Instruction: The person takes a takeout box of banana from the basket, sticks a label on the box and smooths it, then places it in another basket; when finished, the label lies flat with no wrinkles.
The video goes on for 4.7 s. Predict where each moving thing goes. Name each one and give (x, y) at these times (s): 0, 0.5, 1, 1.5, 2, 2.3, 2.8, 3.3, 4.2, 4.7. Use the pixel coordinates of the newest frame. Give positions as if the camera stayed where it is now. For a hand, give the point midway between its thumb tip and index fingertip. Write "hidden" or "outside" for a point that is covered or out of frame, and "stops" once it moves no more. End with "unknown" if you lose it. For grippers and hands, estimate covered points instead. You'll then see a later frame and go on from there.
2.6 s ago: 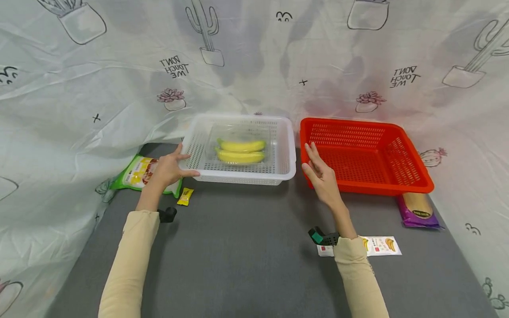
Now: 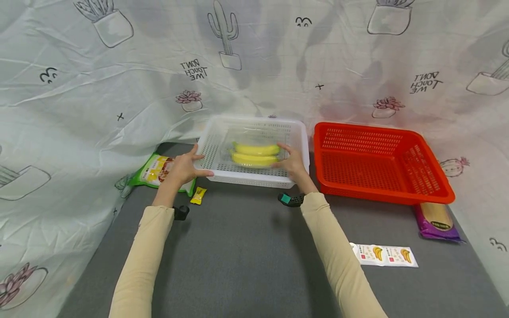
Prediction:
clear plastic box of bananas: (255, 151) (256, 151) (257, 152) (256, 152) (255, 152) (255, 152) (257, 147) (257, 143) (267, 143) (271, 144)
left hand: (205, 164) (205, 163) (205, 164) (205, 164) (205, 163) (205, 170) (200, 173) stops
right hand: (273, 156) (273, 156) (273, 156) (270, 157) (268, 158) (268, 159) (271, 157) (272, 157) (284, 160) (291, 162)

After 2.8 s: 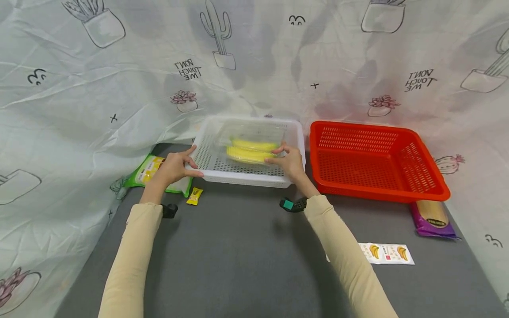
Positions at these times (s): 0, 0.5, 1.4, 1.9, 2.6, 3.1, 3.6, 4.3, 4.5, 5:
clear plastic box of bananas: (252, 147) (252, 143) (262, 142) (265, 143) (265, 164) (259, 187) (256, 206) (254, 219) stops
right hand: (266, 157) (268, 157) (279, 159) (287, 161) (296, 187) (294, 216) (290, 235) (284, 250) stops

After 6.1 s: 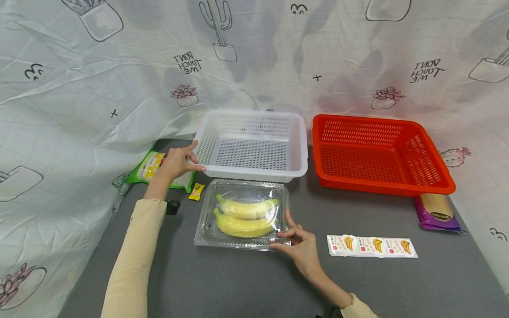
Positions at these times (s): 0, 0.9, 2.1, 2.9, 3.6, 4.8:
left hand: (197, 169) (197, 170) (229, 185) (330, 251) (341, 246) (337, 245)
right hand: (272, 243) (267, 240) (308, 220) (352, 235) (357, 239) (351, 242)

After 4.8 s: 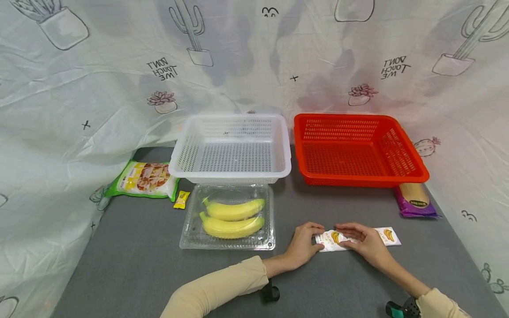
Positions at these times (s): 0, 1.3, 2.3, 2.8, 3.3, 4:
right hand: (338, 237) (336, 243) (340, 239) (343, 244) stops

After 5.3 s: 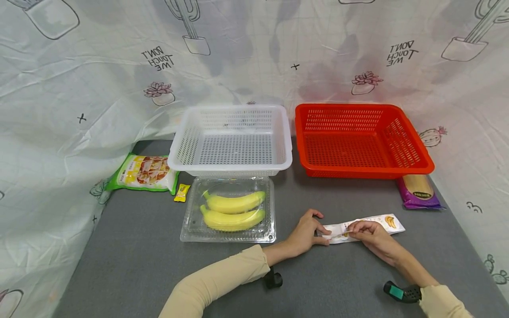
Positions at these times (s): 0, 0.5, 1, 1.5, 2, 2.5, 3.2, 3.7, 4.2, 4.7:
banana label sticker: (344, 232) (346, 232) (346, 232) (339, 232) (339, 232) (346, 228) (339, 222) (337, 215) (324, 206) (304, 201)
white backing strip of banana labels: (362, 227) (362, 227) (362, 228) (363, 229) (362, 228) (358, 233) (352, 238) stops
left hand: (330, 240) (330, 237) (330, 238) (327, 242) (328, 238) (324, 237) (248, 223) (199, 224) (199, 228) (197, 228)
right hand: (354, 237) (356, 236) (348, 227) (348, 232) (349, 236) (355, 232) (346, 224) (344, 217) (331, 208) (311, 203)

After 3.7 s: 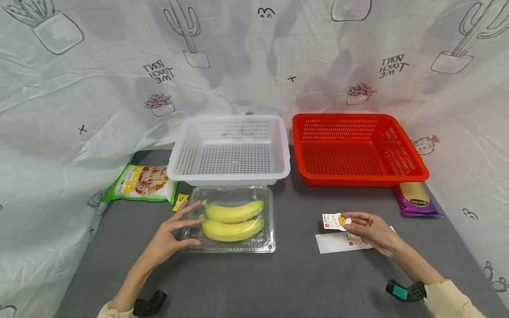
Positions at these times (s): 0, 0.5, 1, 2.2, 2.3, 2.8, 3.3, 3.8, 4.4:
banana label sticker: (336, 222) (322, 213) (303, 209) (259, 206) (255, 207) (239, 210) (230, 213) stops
left hand: (198, 233) (198, 237) (196, 237) (190, 243) stops
right hand: (342, 224) (330, 215) (310, 210) (260, 201) (255, 202) (238, 203) (226, 207) (225, 209) (226, 213)

